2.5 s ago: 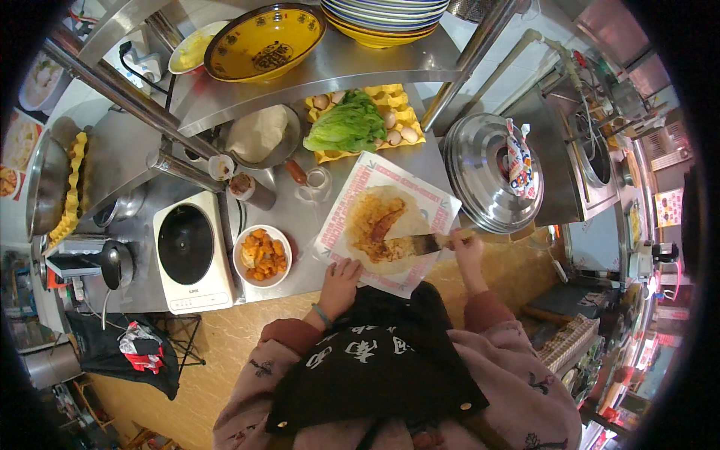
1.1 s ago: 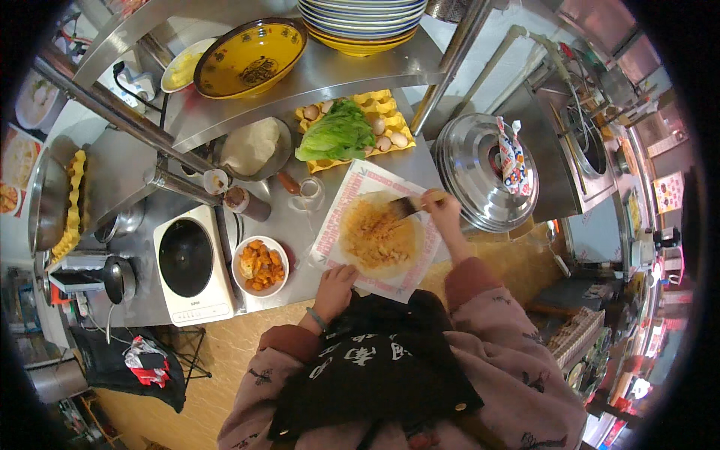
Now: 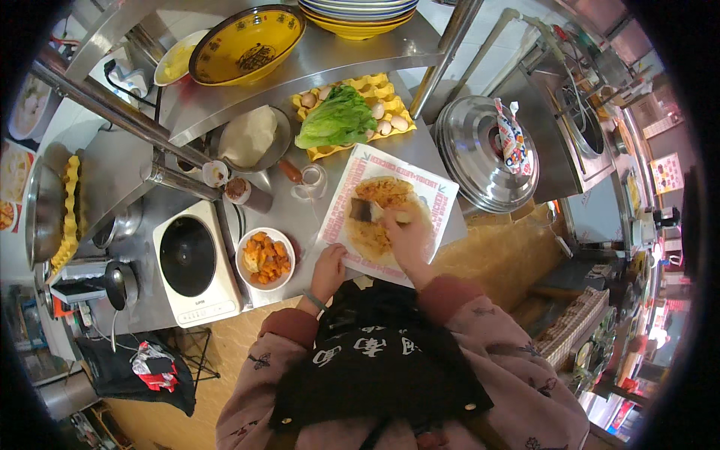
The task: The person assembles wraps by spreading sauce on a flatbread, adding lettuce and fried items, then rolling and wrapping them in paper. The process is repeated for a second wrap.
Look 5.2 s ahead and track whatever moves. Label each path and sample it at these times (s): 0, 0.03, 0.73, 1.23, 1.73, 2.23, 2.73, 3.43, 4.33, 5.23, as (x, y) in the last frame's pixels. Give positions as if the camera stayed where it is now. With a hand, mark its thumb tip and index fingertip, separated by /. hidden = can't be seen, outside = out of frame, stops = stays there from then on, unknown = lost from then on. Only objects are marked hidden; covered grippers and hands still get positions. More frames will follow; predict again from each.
wooden-handled sauce brush: (372, 211) (370, 209) (409, 251) (435, 228) (446, 217) (440, 231) (423, 238) (446, 216) (451, 223) (441, 225)
squeeze bottle of brown sauce: (249, 196) (249, 196) (249, 196) (249, 196) (249, 196) (249, 196) (249, 196) (329, 199) (365, 199) (362, 199)
left hand: (340, 262)/(344, 251) (340, 261)/(344, 250) (343, 262)/(354, 242) (341, 261)/(353, 243) (341, 263)/(351, 245) (289, 209)/(305, 198) (258, 173)/(266, 165) (336, 212)/(315, 180) (366, 203)/(344, 178) (357, 199)/(338, 178)
right hand: (392, 219)/(396, 217) (385, 212)/(389, 209) (426, 249)/(425, 251) (448, 216)/(448, 217) (460, 212)/(460, 213) (461, 226)/(460, 227) (437, 228)/(434, 231) (473, 217)/(467, 216) (472, 224)/(465, 224) (460, 223)/(455, 224)

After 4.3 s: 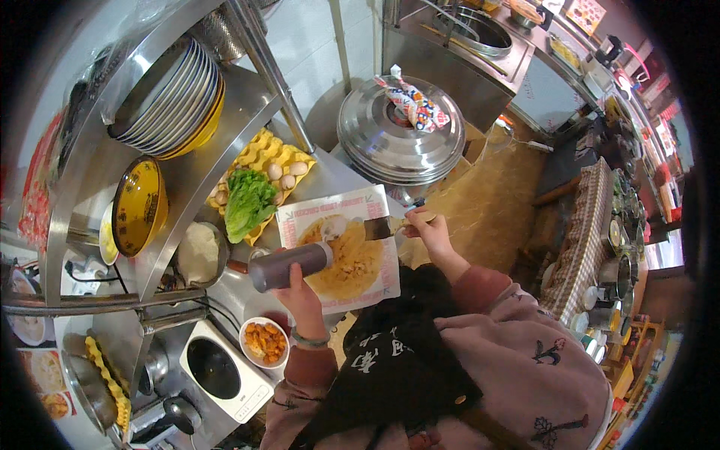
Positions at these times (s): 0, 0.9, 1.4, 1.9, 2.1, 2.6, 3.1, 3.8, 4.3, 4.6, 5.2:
wooden-handled sauce brush: (391, 225) (383, 233) (375, 234) (352, 241) (353, 242) (343, 258) (356, 243) (348, 275) (313, 250) (330, 248) (383, 249)
squeeze bottle of brown sauce: (290, 265) (289, 267) (289, 268) (285, 268) (270, 276) (232, 295) stops
left hand: (298, 265)/(272, 254) (290, 265)/(268, 257) (287, 269)/(265, 259) (280, 272)/(260, 261) (269, 281)/(254, 270) (229, 300)/(235, 282) (235, 295)/(241, 277) (322, 313)/(319, 300) stops
right hand: (410, 214)/(406, 216) (398, 220)/(397, 222) (391, 221)/(388, 223) (373, 231)/(367, 230) (379, 227)/(373, 227) (368, 262)/(356, 258) (369, 230)/(370, 230) (338, 263)/(334, 262) (310, 238)/(311, 234) (337, 233)/(340, 228) (389, 240)/(390, 237)

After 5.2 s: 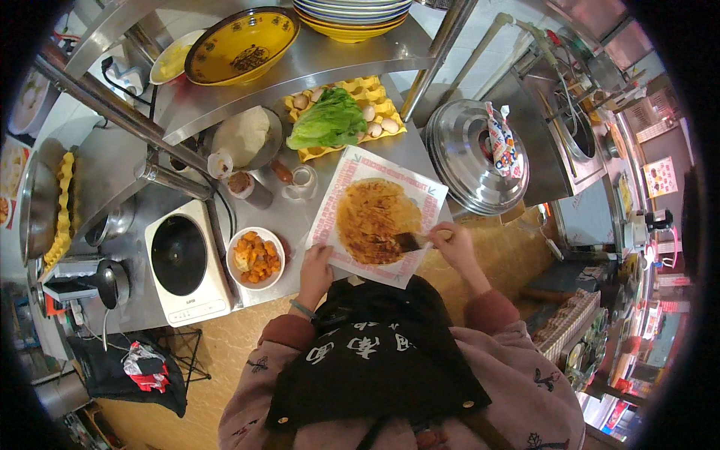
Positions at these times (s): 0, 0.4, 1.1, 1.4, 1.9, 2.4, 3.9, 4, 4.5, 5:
wooden-handled sauce brush: (419, 240) (411, 235) (389, 189) (387, 231) (409, 197) (405, 128) hidden hidden hidden (380, 116)
head of lettuce: (328, 121) (328, 121) (328, 121) (328, 121) (328, 121) (328, 121) (327, 124) (334, 124) (344, 155) (367, 216)
left hand: (326, 265)/(331, 248) (323, 265)/(329, 249) (320, 262)/(328, 249) (322, 263)/(328, 249) (324, 263)/(330, 248) (326, 264)/(328, 249) (336, 205)/(332, 192) (337, 210)/(333, 196) (328, 187)/(297, 175) (356, 196)/(351, 177)
right hand: (429, 235)/(430, 234) (433, 226)/(432, 226) (407, 184)/(405, 182) (410, 216)/(410, 213) (423, 191)/(424, 191) (413, 151)/(412, 138) (316, 154)/(295, 126) (319, 152)/(296, 132) (342, 161)/(330, 122) (376, 188)/(355, 168)

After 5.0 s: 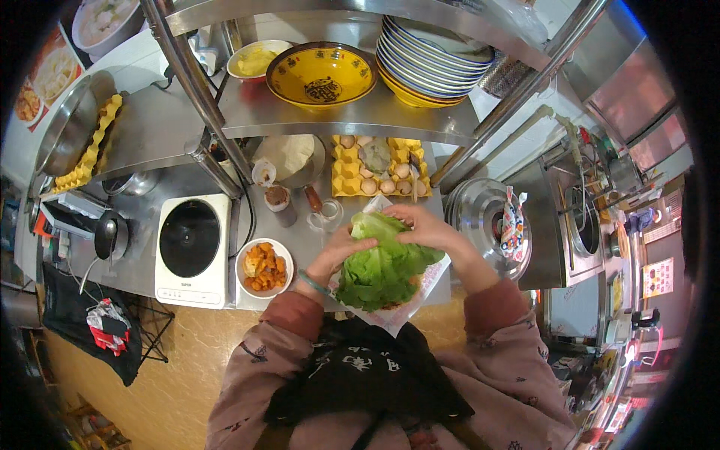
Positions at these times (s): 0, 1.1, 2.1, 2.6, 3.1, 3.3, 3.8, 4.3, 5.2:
head of lettuce: (380, 262) (338, 272) (341, 282) (345, 287) (353, 293) (357, 294) (365, 290) (367, 285) (363, 151)
small dark lettuce leaf: hidden (416, 253) hidden hidden hidden hidden hidden hidden (386, 275)
large lettuce leaf: hidden hidden hidden hidden hidden hidden hidden (410, 281) (468, 269)
left hand: (377, 241)/(376, 224) (331, 251)/(331, 233) (318, 258)/(324, 243) (328, 252)/(334, 247) (341, 259)/(342, 254) (344, 261)/(344, 254) (353, 261)/(348, 251) (365, 268)/(359, 249) (335, 147)/(344, 147)
right hand: (396, 240)/(383, 217) (425, 234)/(413, 227) (353, 271)/(358, 254) (350, 283)/(360, 259) (364, 288)/(367, 262) (369, 286)/(370, 263) (370, 275)/(380, 268) (383, 268)/(396, 266) (470, 258)/(450, 247)

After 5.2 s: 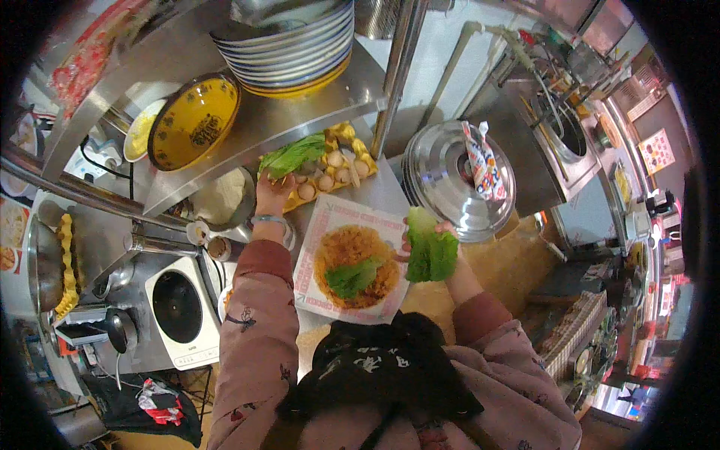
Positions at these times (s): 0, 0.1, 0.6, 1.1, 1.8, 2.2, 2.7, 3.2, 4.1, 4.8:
small dark lettuce leaf: (352, 277) (352, 277) (356, 276) (338, 272) (325, 268) hidden hidden hidden hidden hidden
large lettuce leaf: (430, 247) (431, 251) (403, 265) (374, 263) (363, 267) (362, 265) (357, 260) stops
handful of fried chicken pieces: hidden hidden hidden hidden hidden hidden (255, 311) (260, 311) (252, 296) (257, 310)
left hand: (264, 165)/(273, 159) (268, 174)/(277, 168) (343, 276)/(335, 261) (321, 263)/(322, 254) (354, 284)/(352, 267) (354, 281)/(354, 263) (250, 329)/(242, 322) (256, 329)/(250, 319) (262, 319)/(258, 309) (257, 321)/(245, 311)
right hand: (436, 227)/(410, 223) (439, 234)/(415, 227) (410, 253)/(409, 244) (392, 252)/(395, 239) (377, 263)/(378, 247) (375, 264)/(371, 249) (277, 309)/(271, 302) (253, 293)/(247, 290) (267, 307)/(262, 301) (265, 309)/(258, 298)

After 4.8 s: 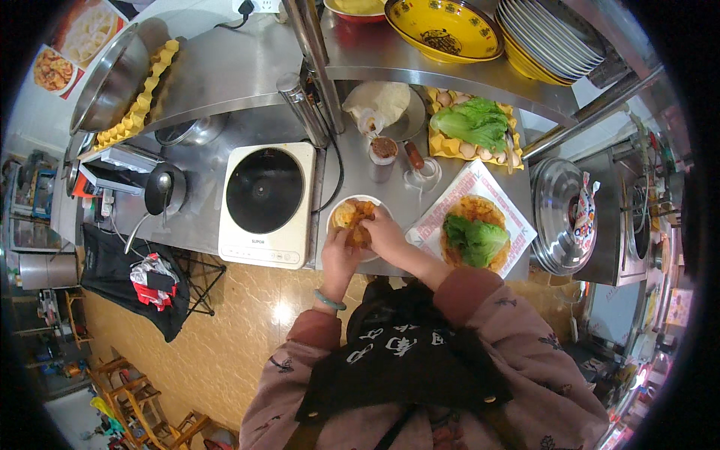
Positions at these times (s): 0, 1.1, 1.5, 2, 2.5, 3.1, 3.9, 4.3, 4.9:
handful of fried chicken pieces: (359, 233) (472, 247) (474, 247) (468, 239) (471, 245) (473, 242) (465, 239) stops
left hand: (356, 244)/(350, 228) (457, 249)/(463, 224) (466, 255)/(475, 234) (454, 248)/(459, 226) (460, 248)/(466, 236) (463, 248)/(465, 237) (343, 245)/(335, 238) (440, 256)/(444, 244) (450, 280)/(454, 275)
right hand: (364, 237)/(361, 221) (470, 259)/(487, 234) (476, 255)/(483, 239) (473, 247)/(476, 231) (480, 251)/(485, 244) (472, 251)/(477, 234) (505, 233)/(507, 226) (476, 268)/(479, 263) (472, 282)/(475, 277)

